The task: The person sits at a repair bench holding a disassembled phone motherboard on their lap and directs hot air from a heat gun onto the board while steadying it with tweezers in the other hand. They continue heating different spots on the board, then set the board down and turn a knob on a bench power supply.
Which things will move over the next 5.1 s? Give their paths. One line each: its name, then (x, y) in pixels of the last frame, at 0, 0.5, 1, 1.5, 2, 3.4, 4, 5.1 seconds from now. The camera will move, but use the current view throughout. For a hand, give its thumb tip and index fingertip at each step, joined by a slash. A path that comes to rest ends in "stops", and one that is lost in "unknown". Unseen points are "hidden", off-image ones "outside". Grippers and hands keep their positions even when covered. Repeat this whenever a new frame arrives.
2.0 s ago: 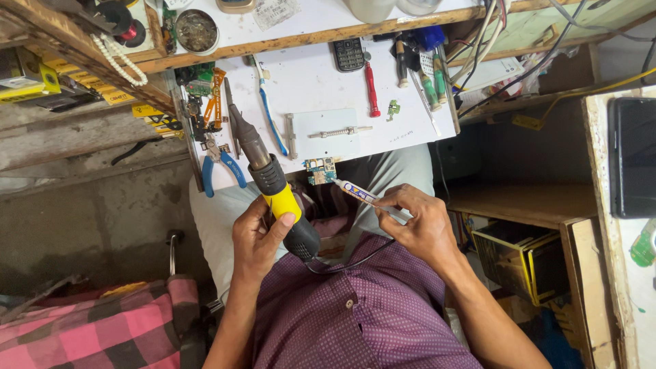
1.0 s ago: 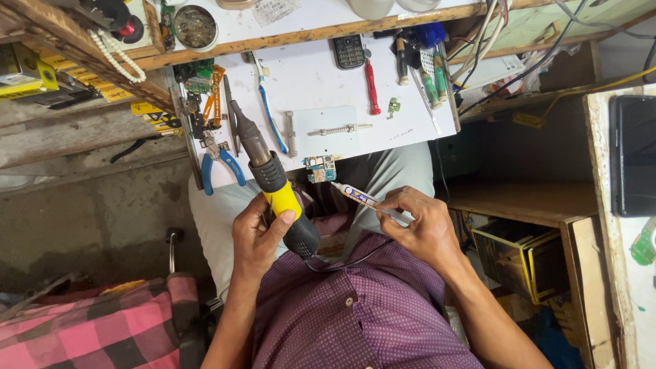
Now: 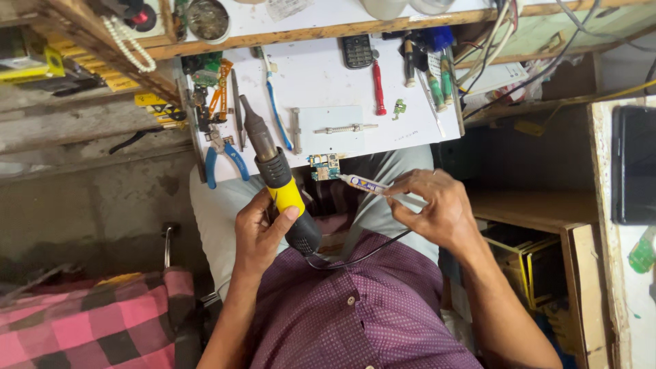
flux syringe with purple and white label: (371, 187) (366, 172) (356, 174) (355, 173) (354, 171) (356, 168) stops
right hand: (394, 203)/(391, 192) (394, 180)/(384, 173) (388, 179)/(378, 172) (388, 177)/(378, 173) (385, 175)/(377, 171) (386, 173)/(378, 168) (386, 174)/(379, 168) (387, 173)/(383, 164)

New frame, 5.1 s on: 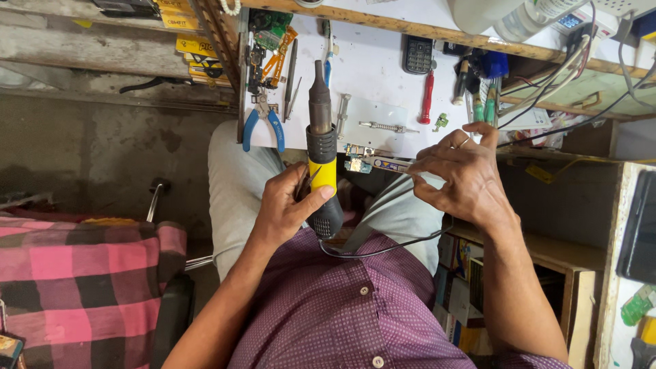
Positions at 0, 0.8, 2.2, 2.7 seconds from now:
yellow and black heat gun: (322, 162) (321, 162) (323, 163) (299, 162)
flux syringe with purple and white label: (395, 166) (398, 167) (454, 104) (454, 104)
left hand: (329, 191)/(326, 178) (329, 191)/(326, 176) (329, 190)/(326, 181) (310, 186)/(309, 154)
right hand: (417, 180)/(415, 170) (423, 182)/(419, 172) (439, 135)/(443, 128) (589, 106)/(615, 101)

